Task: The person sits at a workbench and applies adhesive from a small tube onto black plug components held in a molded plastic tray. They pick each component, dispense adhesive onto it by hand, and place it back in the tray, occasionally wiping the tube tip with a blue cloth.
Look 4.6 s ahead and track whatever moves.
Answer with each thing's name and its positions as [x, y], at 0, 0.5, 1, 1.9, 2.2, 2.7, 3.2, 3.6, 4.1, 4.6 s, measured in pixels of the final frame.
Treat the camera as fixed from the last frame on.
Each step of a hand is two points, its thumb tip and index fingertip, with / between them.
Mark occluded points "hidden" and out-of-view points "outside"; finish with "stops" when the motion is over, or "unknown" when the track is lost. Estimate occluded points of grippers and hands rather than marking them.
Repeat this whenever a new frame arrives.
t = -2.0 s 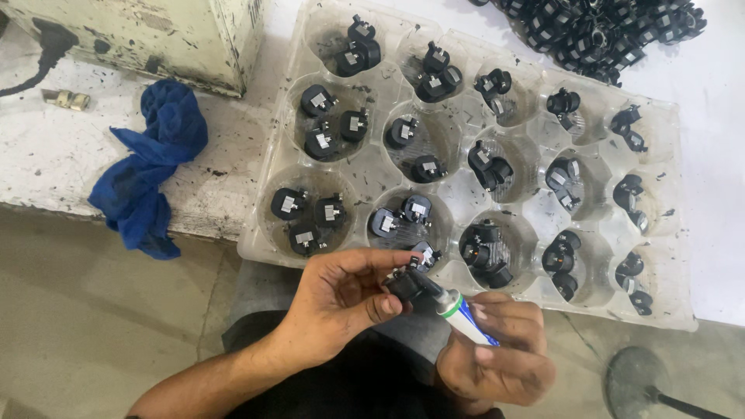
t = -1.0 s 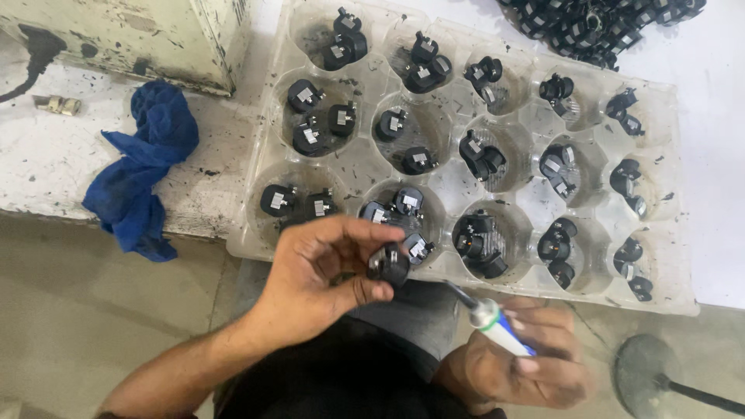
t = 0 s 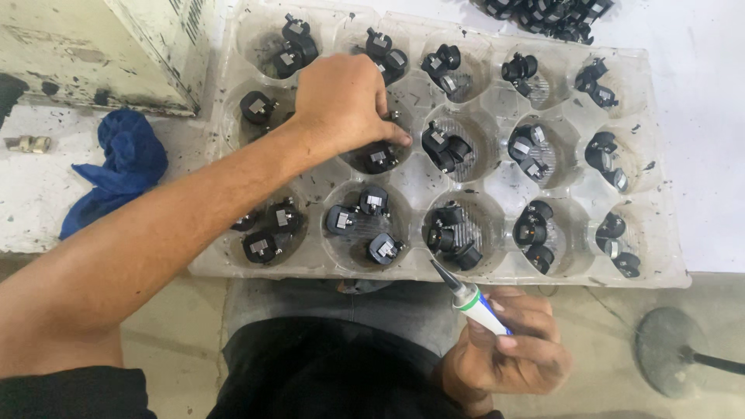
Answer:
white and blue adhesive tube: [480, 311] [470, 306] [455, 304] [447, 298] [397, 322] [365, 321] [359, 341] [360, 348] [380, 359] [367, 346]
black plug component: [372, 159] [384, 123] stops
black plug component: [296, 30] [296, 30] [280, 27] [251, 178] [263, 299] [274, 280] [273, 297] [268, 302] [281, 320] [286, 321]
left hand: [403, 144]/[373, 118] [273, 23]/outside [260, 37]/[290, 14] [261, 203]/[253, 162] [276, 304]/[253, 267] [275, 304]/[263, 253] [279, 324]/[268, 271] [272, 327]/[258, 275] [281, 352]/[284, 288] [274, 347]/[299, 289]
right hand: [478, 311]/[514, 337] [470, 307]/[503, 332] [454, 304]/[489, 330] [441, 302]/[485, 325] [392, 321]/[434, 337] [369, 320]/[389, 339] [362, 354]/[389, 358] [370, 346]/[388, 368] [381, 349]/[417, 382] [374, 341]/[396, 371]

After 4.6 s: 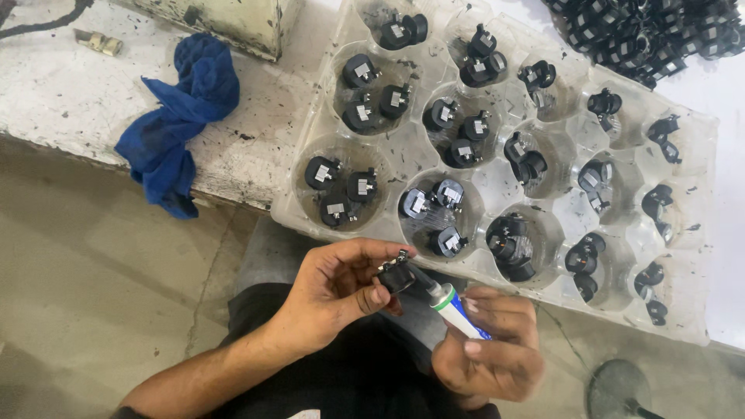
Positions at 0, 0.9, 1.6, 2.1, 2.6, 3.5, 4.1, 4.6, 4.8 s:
white and blue adhesive tube: [455, 311] [484, 329] [484, 318] [484, 298] [479, 293] [459, 286] [460, 303] [461, 315] [462, 316]
black plug component: [396, 275] [391, 282] hidden hidden hidden outside stops
black plug component: [395, 34] [395, 34] [395, 34] [398, 20] [403, 3] [398, 219] [399, 236] [399, 244] [397, 247]
right hand: [460, 309]/[483, 335] [480, 327]/[520, 352] [481, 318]/[512, 344] [480, 300]/[508, 323] [477, 295]/[507, 317] [454, 276]/[493, 306] [459, 310]/[483, 323] [452, 332]/[483, 340] [466, 321]/[492, 342]

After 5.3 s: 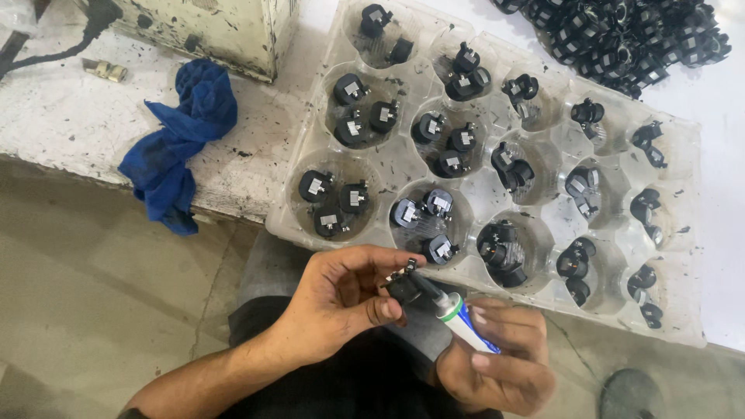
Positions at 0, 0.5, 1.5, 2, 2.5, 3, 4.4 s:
white and blue adhesive tube: [462, 322] [456, 325] [484, 330] [478, 319] [499, 306] [457, 301] [441, 314]
black plug component: [403, 285] [395, 286] hidden hidden [359, 44] stops
black plug component: [400, 51] [400, 51] [400, 51] [404, 92] [410, 158] [377, 245] [381, 255]
left hand: [401, 311]/[416, 262] [384, 300]/[404, 263] [378, 70]/[363, 18] [401, 55]/[422, 43] [417, 178]/[413, 136] [391, 258]/[387, 206] [373, 270]/[383, 222]
right hand: [465, 318]/[492, 349] [457, 318]/[485, 348] [480, 330]/[511, 358] [475, 319]/[505, 344] [498, 305]/[525, 330] [450, 298]/[476, 323] [429, 323]/[460, 338]

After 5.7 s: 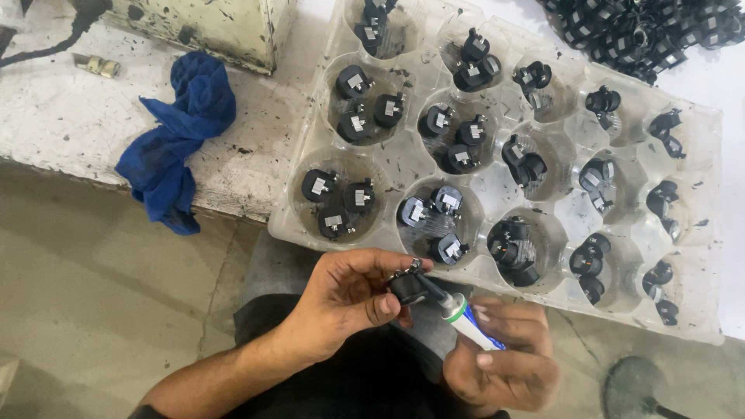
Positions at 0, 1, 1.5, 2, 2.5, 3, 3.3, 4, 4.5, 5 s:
white and blue adhesive tube: [468, 322] [490, 333] [435, 296] [333, 290] [321, 254] [299, 254] [290, 269] [291, 288] [300, 282] [303, 280]
blue cloth: [175, 141] [175, 141] [175, 141] [194, 128] [280, 211] [276, 227] [267, 243] [270, 269] [280, 265] [285, 262]
black plug component: [406, 285] [405, 37] [403, 30] [403, 30] [403, 30] [403, 30] [403, 30] hidden hidden hidden
left hand: [392, 301]/[410, 266] [396, 45]/[406, 15] [259, 91]/[264, 75] [188, 97]/[191, 87] [243, 199]/[233, 201] [255, 238]/[250, 213] [235, 255]/[237, 243] [261, 274]/[254, 266] [270, 264]/[266, 254] [280, 259]/[277, 251]
right hand: [466, 317]/[495, 345] [488, 333]/[520, 361] [433, 301]/[463, 311] [327, 295]/[352, 299] [320, 260]/[345, 262] [301, 259]/[306, 244] [292, 275]/[302, 255] [286, 305]/[287, 289] [298, 287]/[296, 296] [309, 277]/[299, 290]

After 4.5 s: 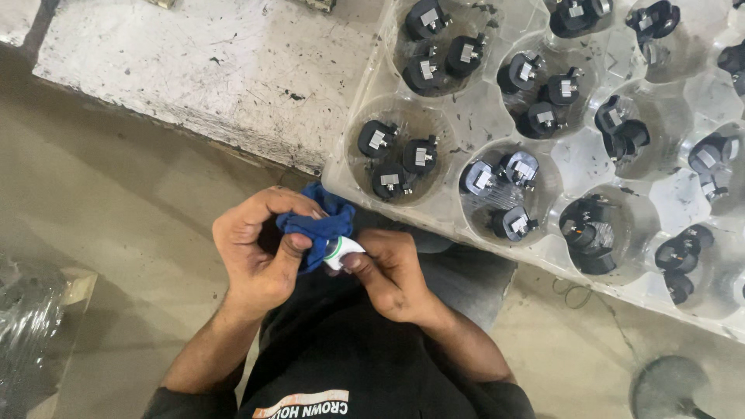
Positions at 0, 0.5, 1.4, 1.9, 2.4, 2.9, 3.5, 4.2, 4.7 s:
white and blue adhesive tube: [343, 251] [348, 249] [363, 236] [351, 231] [359, 242] [371, 245] [355, 246] [358, 250] [366, 250]
blue cloth: [320, 226] [326, 219] [345, 213] [331, 204] [339, 209] [350, 216] [332, 216] [337, 207] [343, 217]
left hand: [311, 228]/[308, 215] [323, 223]/[320, 212] [348, 209]/[346, 199] [332, 201]/[327, 189] [343, 214]/[335, 203] [350, 230]/[347, 219] [310, 218]/[320, 205] [314, 241]/[317, 224] [337, 261]/[332, 258]
right hand: [341, 257]/[337, 266] [354, 246]/[341, 259] [343, 253]/[341, 256] [352, 254]/[348, 236] [363, 255]/[347, 255] [367, 261]/[359, 258] [379, 267]/[373, 264] [376, 267]/[371, 236] [377, 260]/[367, 255]

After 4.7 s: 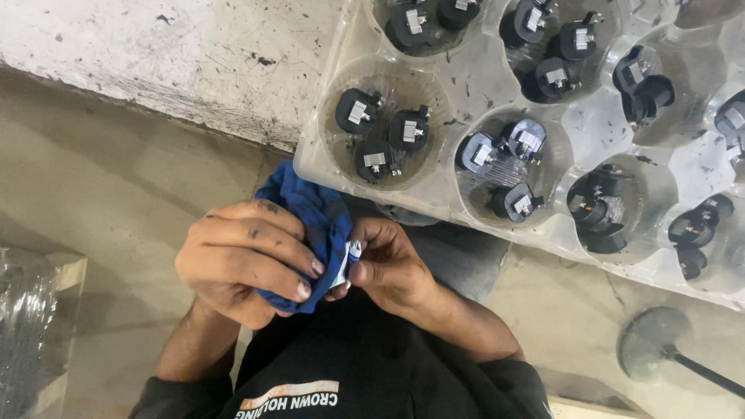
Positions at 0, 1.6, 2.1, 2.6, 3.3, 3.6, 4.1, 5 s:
white and blue adhesive tube: [345, 261] [440, 264] [528, 292] [608, 293] [591, 247] [557, 240] [550, 232] [546, 246]
blue cloth: [311, 227] [254, 2] stops
left hand: [306, 285]/[299, 281] [333, 15]/outside unknown
right hand: [361, 269]/[349, 261] [450, 281]/[448, 249] [537, 307]/[537, 277] [598, 304]/[624, 292] [571, 262]/[614, 246] [548, 245]/[584, 242] [538, 232]/[575, 234] [534, 244]/[567, 250]

